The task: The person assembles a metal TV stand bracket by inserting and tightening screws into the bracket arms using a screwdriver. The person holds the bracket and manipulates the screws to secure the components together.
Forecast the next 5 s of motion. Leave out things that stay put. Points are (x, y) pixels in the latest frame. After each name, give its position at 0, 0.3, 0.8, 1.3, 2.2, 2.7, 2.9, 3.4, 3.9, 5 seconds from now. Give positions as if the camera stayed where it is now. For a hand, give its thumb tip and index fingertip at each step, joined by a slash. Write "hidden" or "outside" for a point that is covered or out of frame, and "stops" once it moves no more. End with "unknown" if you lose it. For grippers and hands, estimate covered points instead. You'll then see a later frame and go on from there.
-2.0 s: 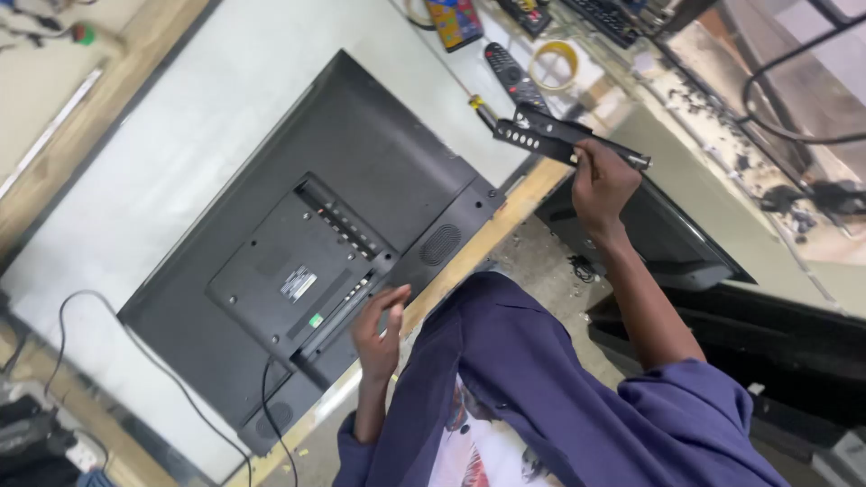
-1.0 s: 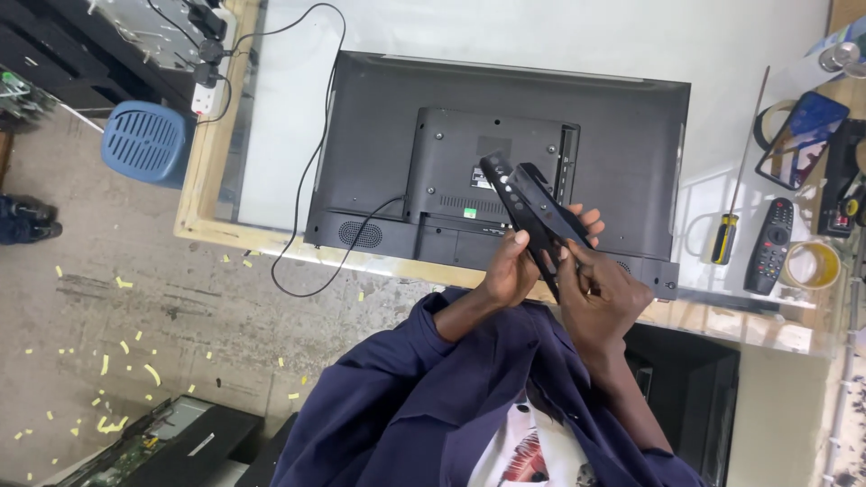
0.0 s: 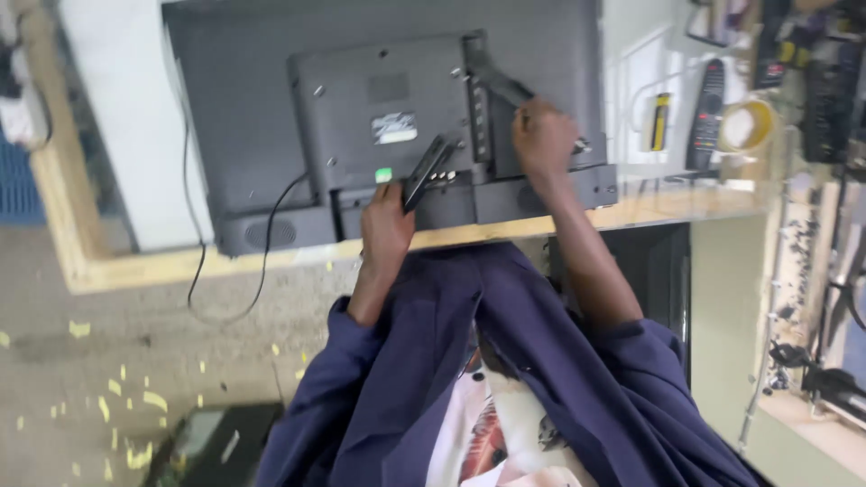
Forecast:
black metal bracket arm: (422, 176) (429, 188) (476, 166) (450, 169) (426, 159) (332, 151) (223, 125) (119, 140) (146, 225) (370, 215)
long screwdriver with yellow and black handle: (664, 84) (664, 84) (664, 84) (664, 84) (664, 84) (648, 68) (654, 64) (514, 143) (403, 124) (390, 100)
small white scrap of wrapping: (439, 198) (439, 198) (573, 121) outside hidden hidden hidden hidden hidden hidden
left hand: (406, 202)/(400, 198) (451, 201)/(440, 201) (490, 182)/(487, 178) (471, 181)/(466, 180) (410, 154)/(437, 139) (288, 150)/(343, 111) (172, 133)/(203, 56) (84, 160)/(110, 79) (123, 265)/(192, 180) (371, 288)/(374, 198)
right hand: (519, 112)/(528, 113) (483, 166)/(481, 155) (586, 115)/(573, 108) outside (682, 137)/(693, 127) (644, 127)/(639, 132) (626, 191)/(607, 172) (471, 334)/(470, 324) (366, 269)/(369, 280) (396, 252)/(404, 271)

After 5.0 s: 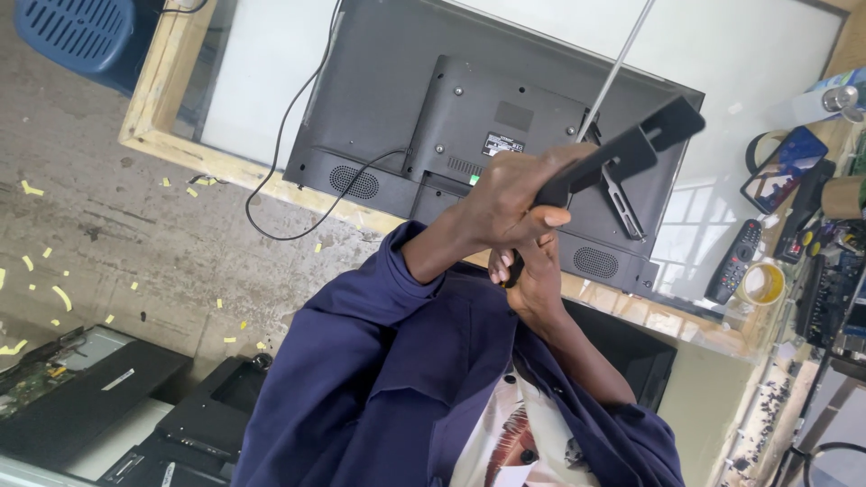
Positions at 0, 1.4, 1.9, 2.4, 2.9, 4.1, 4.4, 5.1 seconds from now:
black metal bracket arm: (595, 165) (467, 93) (458, 88) (464, 87) (473, 85) (467, 107) (470, 104) (430, 132)
long screwdriver with yellow and black handle: (598, 101) (616, 139) (610, 130) (604, 135) (614, 135) (606, 152) (592, 149) (615, 169)
left hand: (562, 223)/(595, 156) (450, 102)/(507, 65) (438, 97)/(492, 56) (446, 95)/(500, 61) (454, 95)/(509, 63) (447, 122)/(505, 116) (450, 118)/(506, 109) (434, 113)/(431, 131)
right hand: (517, 227)/(512, 248) (515, 236)/(495, 234) (518, 224)/(497, 227) (504, 227)/(493, 239) (491, 232)/(506, 240) (499, 241)/(497, 252) (499, 242)/(493, 250) (548, 263)/(549, 260)

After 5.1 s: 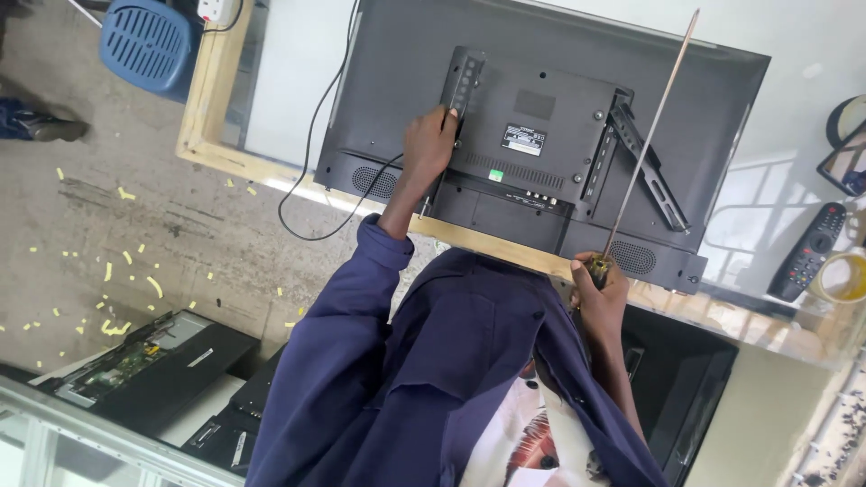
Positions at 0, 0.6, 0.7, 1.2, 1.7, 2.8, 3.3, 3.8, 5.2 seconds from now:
black metal bracket arm: (648, 166) (648, 166) (648, 166) (661, 161) (566, 192) (529, 201) (532, 191) (528, 195) (478, 110)
long screwdriver with yellow and black handle: (641, 160) (666, 117) (689, 111) (692, 111) (586, 113) (513, 130) (559, 126) (547, 130) (626, 140)
left hand: (451, 109)/(450, 128) (476, 106)/(464, 89) (478, 101)/(462, 87) (477, 110)/(486, 100) (538, 139)/(567, 125) (496, 140)/(527, 140) (527, 205)/(555, 189) (528, 215)/(551, 204) (452, 106)/(504, 83)
right hand: (573, 261)/(574, 258) (630, 209)/(627, 216) (664, 190)/(668, 192) (647, 199)/(671, 209) (560, 242)/(582, 228) (532, 252)/(555, 238) (531, 247)/(554, 234) (527, 250)/(550, 239) (512, 239)/(532, 237)

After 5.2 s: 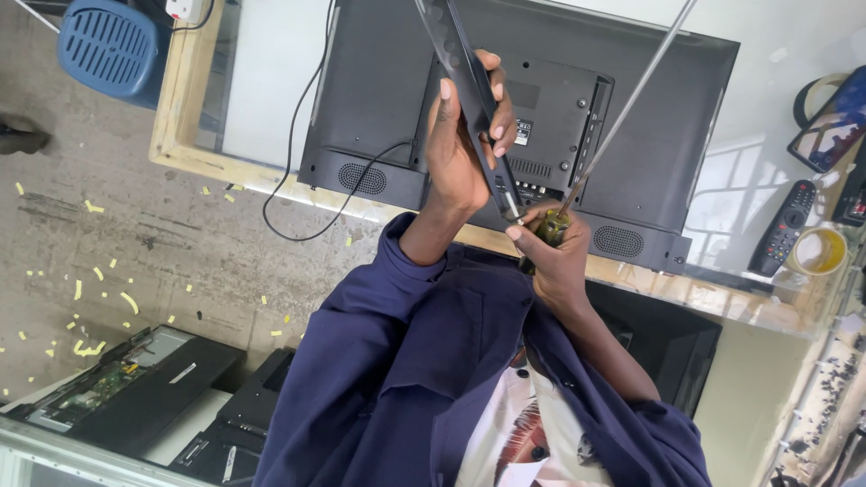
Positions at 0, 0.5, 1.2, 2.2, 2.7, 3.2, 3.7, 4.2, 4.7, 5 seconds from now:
black metal bracket arm: (471, 95) (485, 106) (480, 106) (489, 107) (495, 110) (503, 103) (551, 108) (586, 108) (538, 112) (522, 111)
long screwdriver with yellow and black handle: (616, 122) (628, 129) (611, 134) (618, 137) (619, 144) (629, 118) (741, 193) (727, 190) stops
left hand: (446, 89)/(497, 66) (455, 88)/(514, 81) (449, 97)/(510, 81) (460, 102)/(519, 88) (467, 104)/(528, 91) (471, 102)/(530, 86) (524, 101)/(574, 97) (562, 96)/(622, 88) (515, 103)/(575, 97) (498, 109)/(558, 99)
right hand: (507, 226)/(526, 223) (531, 247)/(524, 237) (531, 230)/(511, 236) (535, 230)/(514, 235) (514, 240)/(531, 240) (558, 234)/(562, 227) (705, 244)/(723, 245) (642, 229)/(621, 234) (538, 248)/(550, 250) (531, 245)/(537, 255)

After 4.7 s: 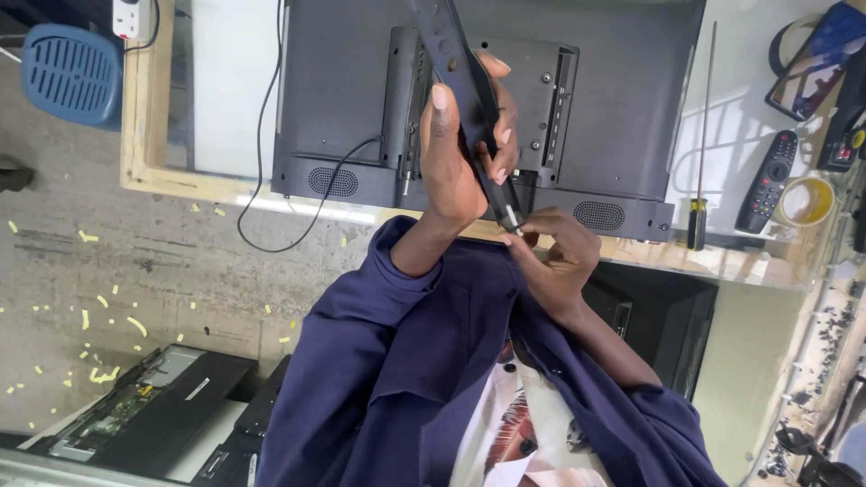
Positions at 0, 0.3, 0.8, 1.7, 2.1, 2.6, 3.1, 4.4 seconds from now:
black metal bracket arm: (468, 97) (449, 99) (427, 109) (419, 108) stops
left hand: (440, 92)/(506, 77) (419, 101)/(486, 82) (397, 119)/(467, 94) (398, 135)/(470, 104) (394, 136)/(464, 102) (404, 132)/(469, 104) (401, 140)/(462, 112) (403, 141)/(462, 111)
right hand: (503, 234)/(516, 235) (496, 231)/(505, 240) (488, 238)/(496, 239) (490, 238)/(498, 240) (486, 238)/(502, 236) (504, 229)/(480, 248) (485, 241)/(493, 244) (485, 240)/(492, 241)

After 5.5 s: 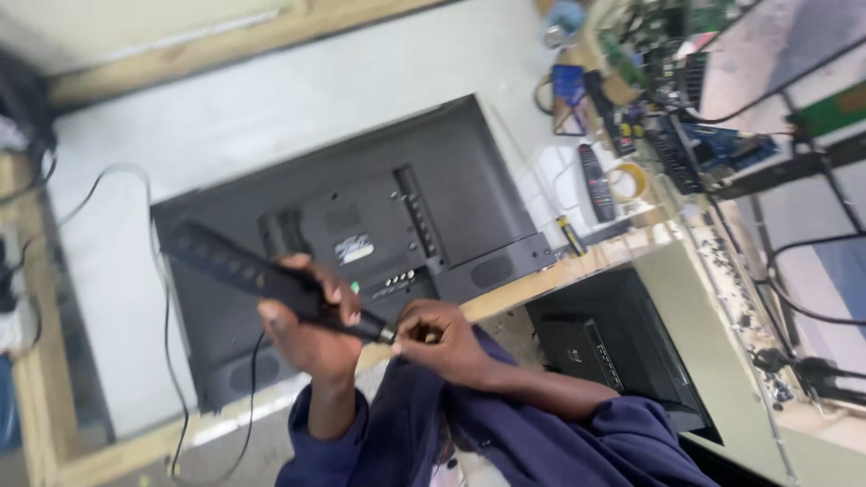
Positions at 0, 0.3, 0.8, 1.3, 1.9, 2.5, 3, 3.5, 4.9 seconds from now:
black metal bracket arm: (281, 284) (319, 261) (405, 220) (472, 202) (497, 285) (559, 326) (636, 311) (660, 329) (462, 452)
left hand: (261, 310)/(302, 260) (307, 274)/(330, 231) (399, 227)/(417, 199) (470, 208)/(475, 184) (494, 291)/(496, 250) (587, 372)/(584, 356) (691, 338)/(666, 323) (720, 343)/(696, 328) (578, 450)/(533, 431)
right hand: (388, 343)/(398, 339) (409, 329)/(412, 328) (467, 299)/(452, 315) (516, 283)/(516, 300) (563, 355)/(556, 357) (629, 419)/(629, 417) (718, 354)/(703, 385) (773, 346)/(738, 369) (580, 428)/(569, 437)

